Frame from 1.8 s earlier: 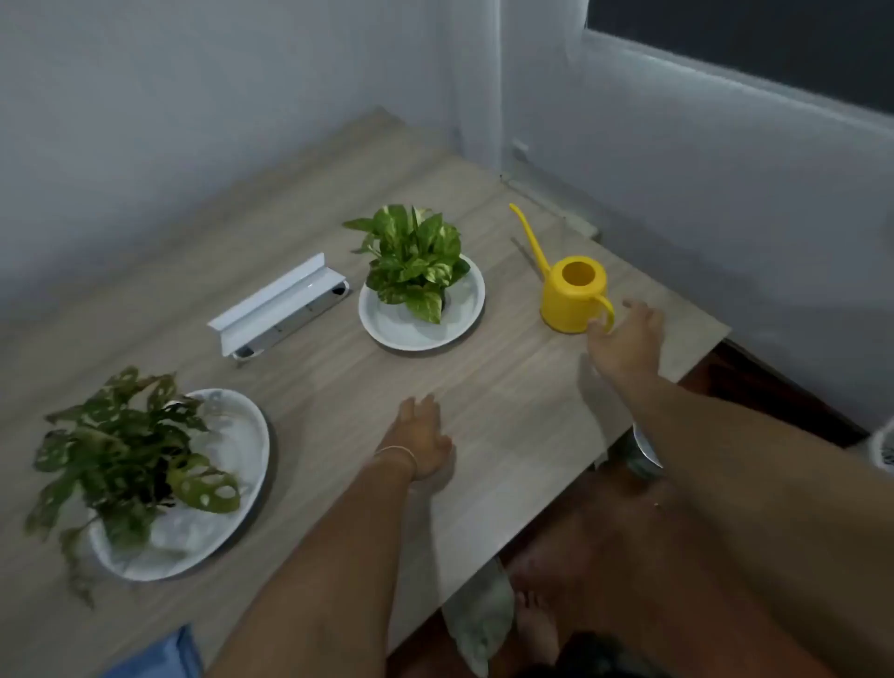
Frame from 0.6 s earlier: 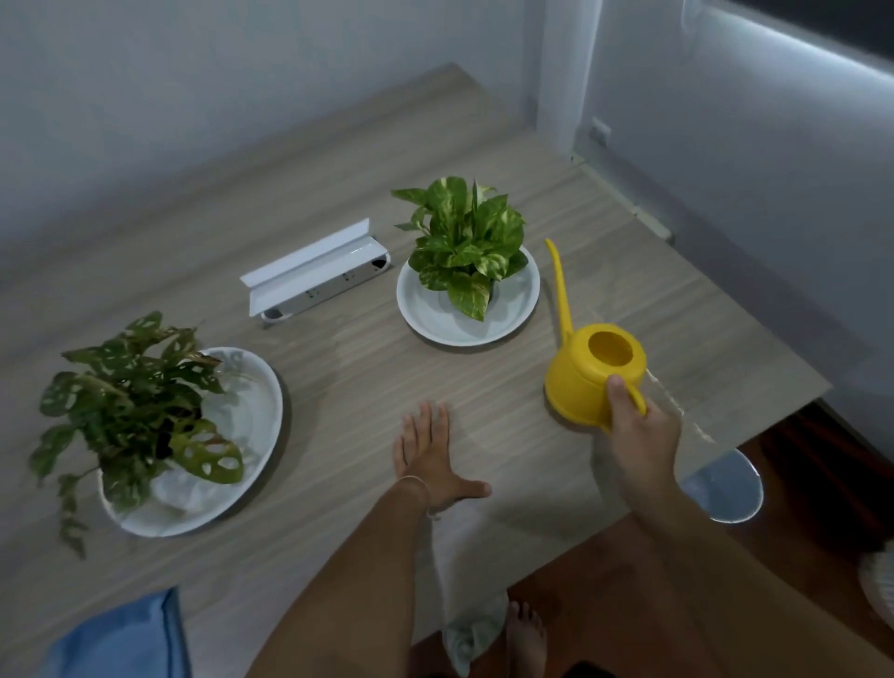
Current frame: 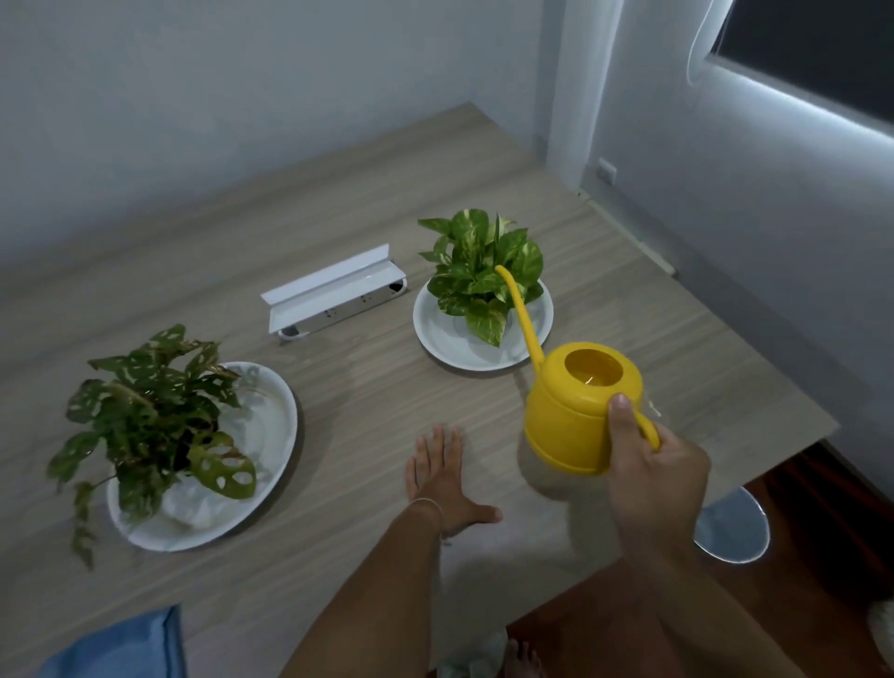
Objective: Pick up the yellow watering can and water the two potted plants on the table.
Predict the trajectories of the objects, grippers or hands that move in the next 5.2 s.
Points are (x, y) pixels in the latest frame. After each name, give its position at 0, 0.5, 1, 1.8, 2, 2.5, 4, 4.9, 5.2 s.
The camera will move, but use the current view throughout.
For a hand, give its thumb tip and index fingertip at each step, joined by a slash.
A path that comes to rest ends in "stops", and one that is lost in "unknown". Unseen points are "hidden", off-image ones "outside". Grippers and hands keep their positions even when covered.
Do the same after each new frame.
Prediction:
yellow watering can: (580, 407) (581, 382) (585, 383) (569, 378) (589, 391) (577, 345) (567, 352) (585, 376) (557, 344)
right hand: (619, 396)/(616, 458) (621, 354)/(619, 420) (630, 354)/(626, 409) (612, 341)/(603, 397) (632, 350)/(632, 414) (619, 303)/(617, 368) (610, 317)/(597, 366) (630, 340)/(624, 403) (602, 305)/(604, 373)

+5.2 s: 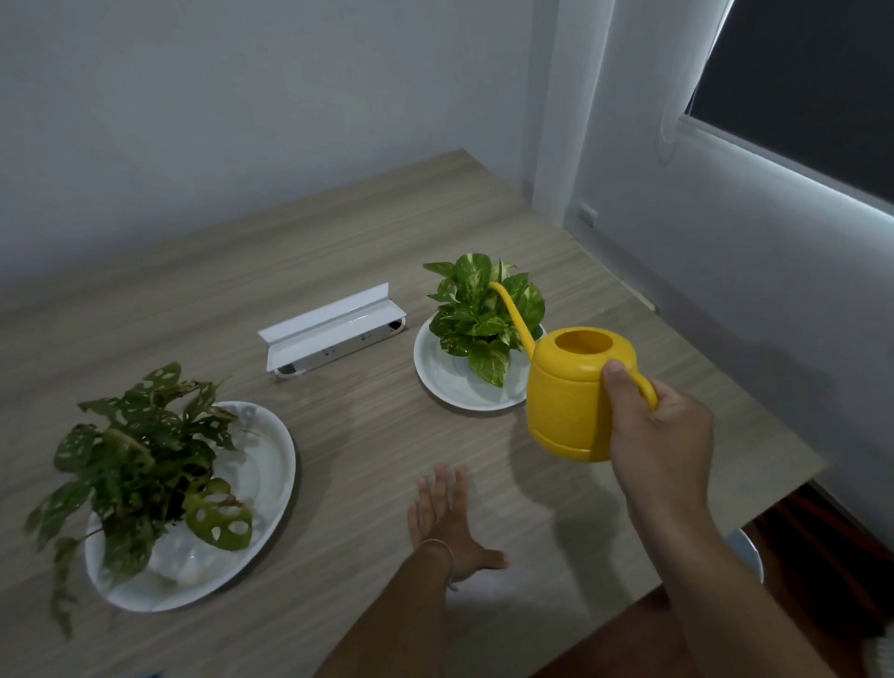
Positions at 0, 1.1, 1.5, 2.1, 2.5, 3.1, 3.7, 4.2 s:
yellow watering can: (577, 393) (626, 435) (627, 402) (566, 397) (528, 459) (232, 581) (146, 655) (61, 601)
left hand: (508, 564)/(456, 469) (510, 563)/(458, 467) (510, 563)/(458, 467) (507, 560)/(457, 467) (461, 551)/(419, 484) outside/(181, 623) outside/(193, 621) outside/(195, 619)
right hand: (619, 356)/(623, 422) (677, 399)/(673, 459) (674, 367)/(661, 425) (621, 369)/(621, 434) (593, 453)/(583, 501) (297, 553)/(288, 639) (159, 591)/(197, 644) (66, 518)/(95, 592)

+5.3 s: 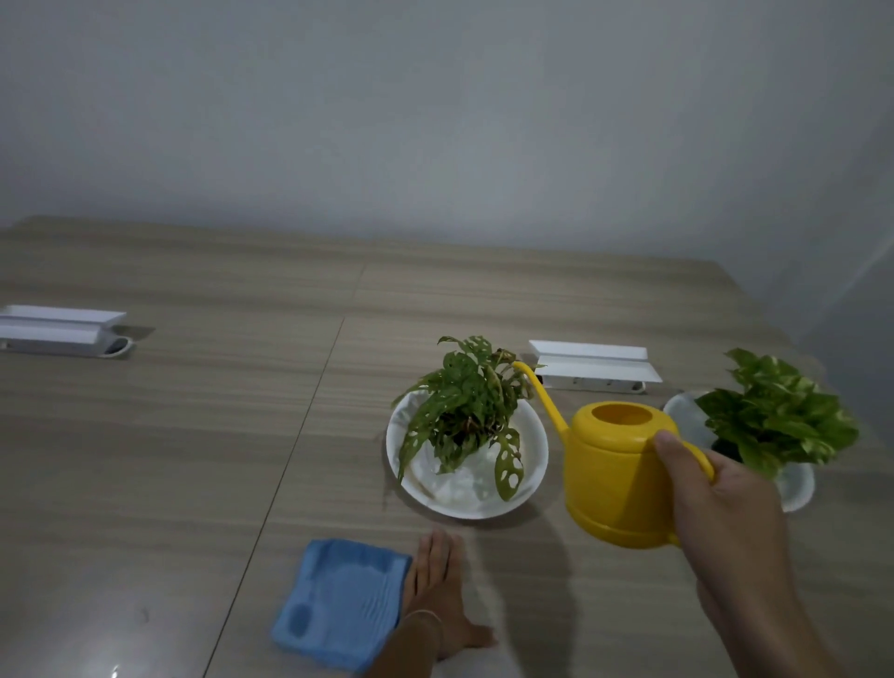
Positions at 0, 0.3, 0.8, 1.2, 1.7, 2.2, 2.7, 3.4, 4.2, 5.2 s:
yellow watering can: (619, 472) (578, 455) (595, 481) (594, 477) (612, 500) (605, 479) (573, 479) (585, 533) (592, 524) (604, 534)
right hand: (662, 422)/(662, 485) (618, 408)/(632, 465) (633, 432)/(624, 483) (637, 429)/(624, 479) (655, 449)/(651, 508) (647, 441)/(634, 485) (613, 447)/(620, 506) (631, 497)/(660, 571) (661, 498)/(656, 574) (670, 519)/(673, 583)

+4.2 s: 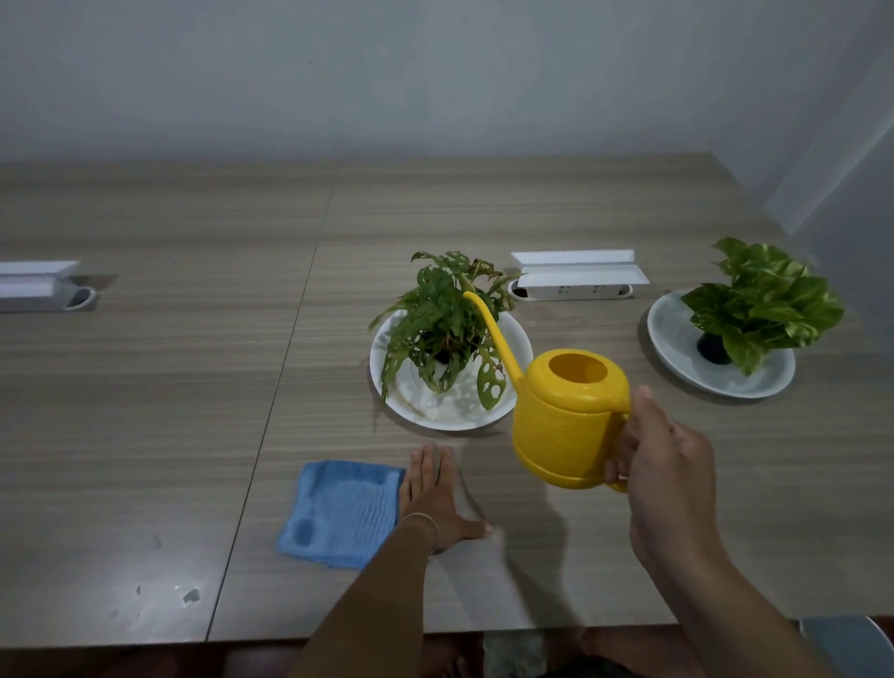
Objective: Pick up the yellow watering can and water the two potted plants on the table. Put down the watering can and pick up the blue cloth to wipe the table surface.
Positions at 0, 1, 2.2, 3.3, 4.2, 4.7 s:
yellow watering can: (568, 417) (582, 426) (840, 482) (879, 415) hidden hidden
blue cloth: (342, 512) (342, 512) (342, 512) (342, 512) (342, 512) (362, 504)
left hand: (492, 526)/(441, 444) (491, 524)/(440, 444) (727, 476)/(684, 423) (697, 449)/(659, 416) (412, 507)/(392, 473) (279, 525)/(267, 502)
right hand: (638, 385)/(631, 456) (648, 406)/(649, 463) outside/(844, 531) outside/(883, 462) (484, 513)/(493, 480) (305, 515)/(318, 482)

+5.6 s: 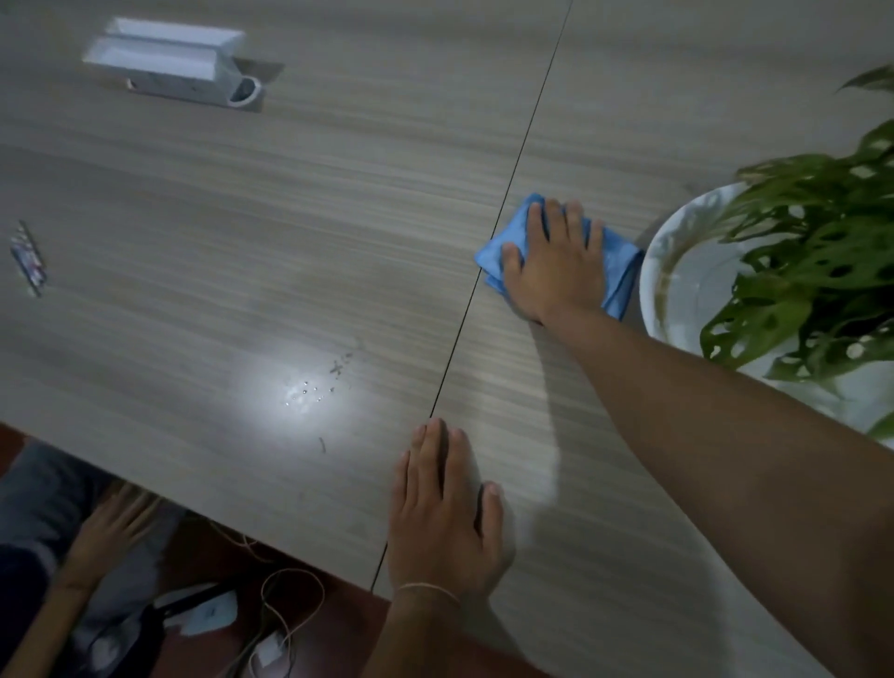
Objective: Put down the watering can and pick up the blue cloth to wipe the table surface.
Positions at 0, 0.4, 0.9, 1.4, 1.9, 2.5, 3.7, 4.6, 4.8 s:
blue cloth: (560, 261) (560, 359) (737, 513) outside outside outside (587, 418) (652, 501) (788, 589)
left hand: (491, 493)/(453, 432) (476, 485)/(450, 431) (544, 523)/(518, 465) (872, 569)/(851, 501) (883, 585)/(861, 504) (882, 579)/(864, 504) (489, 469)/(483, 435) (522, 488)/(512, 449) (670, 567)/(654, 515)
right hand: (512, 248)/(541, 212) (512, 362)/(531, 309) (706, 523)/(728, 458) outside outside outside (544, 438)/(569, 377) (615, 543)/(628, 462) (756, 625)/(777, 541)

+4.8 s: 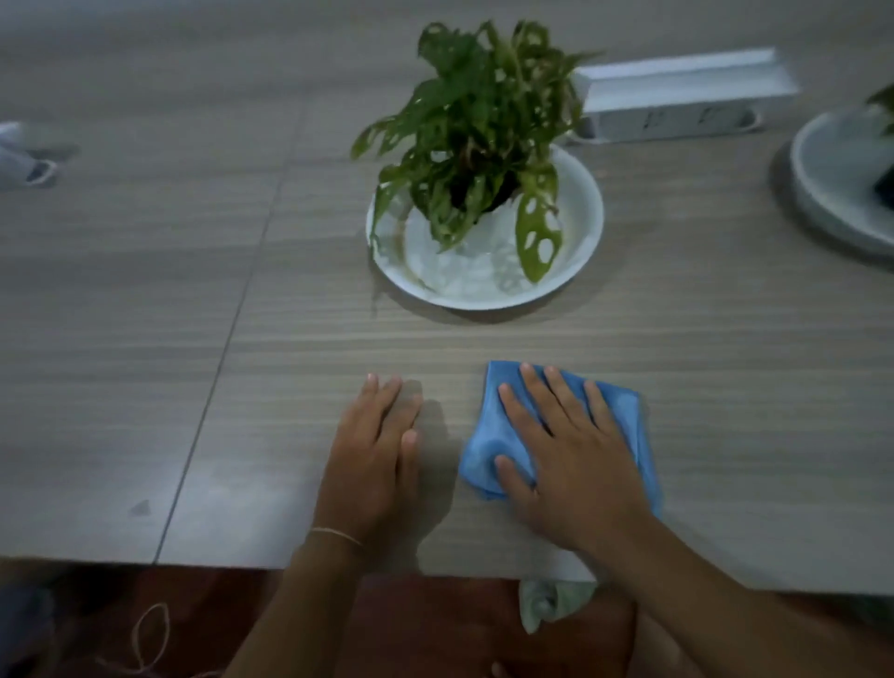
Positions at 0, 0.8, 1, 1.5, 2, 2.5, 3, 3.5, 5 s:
blue cloth: (560, 439) (829, 371) (745, 257) (728, 226) outside outside outside (812, 455) (308, 268)
left hand: (408, 424)/(412, 399) (701, 406)/(670, 353) (701, 402)/(665, 351) (705, 390)/(653, 354) (691, 401)/(646, 356) (692, 405)/(643, 356) (689, 406)/(649, 358) (615, 389)/(612, 357) (282, 419)/(266, 370)
right hand: (502, 457)/(510, 387) (755, 376)/(768, 318) (695, 255)/(703, 214) (686, 221)/(694, 185) (856, 418)/(872, 375) outside outside (741, 426)/(786, 380) (254, 277)/(275, 237)

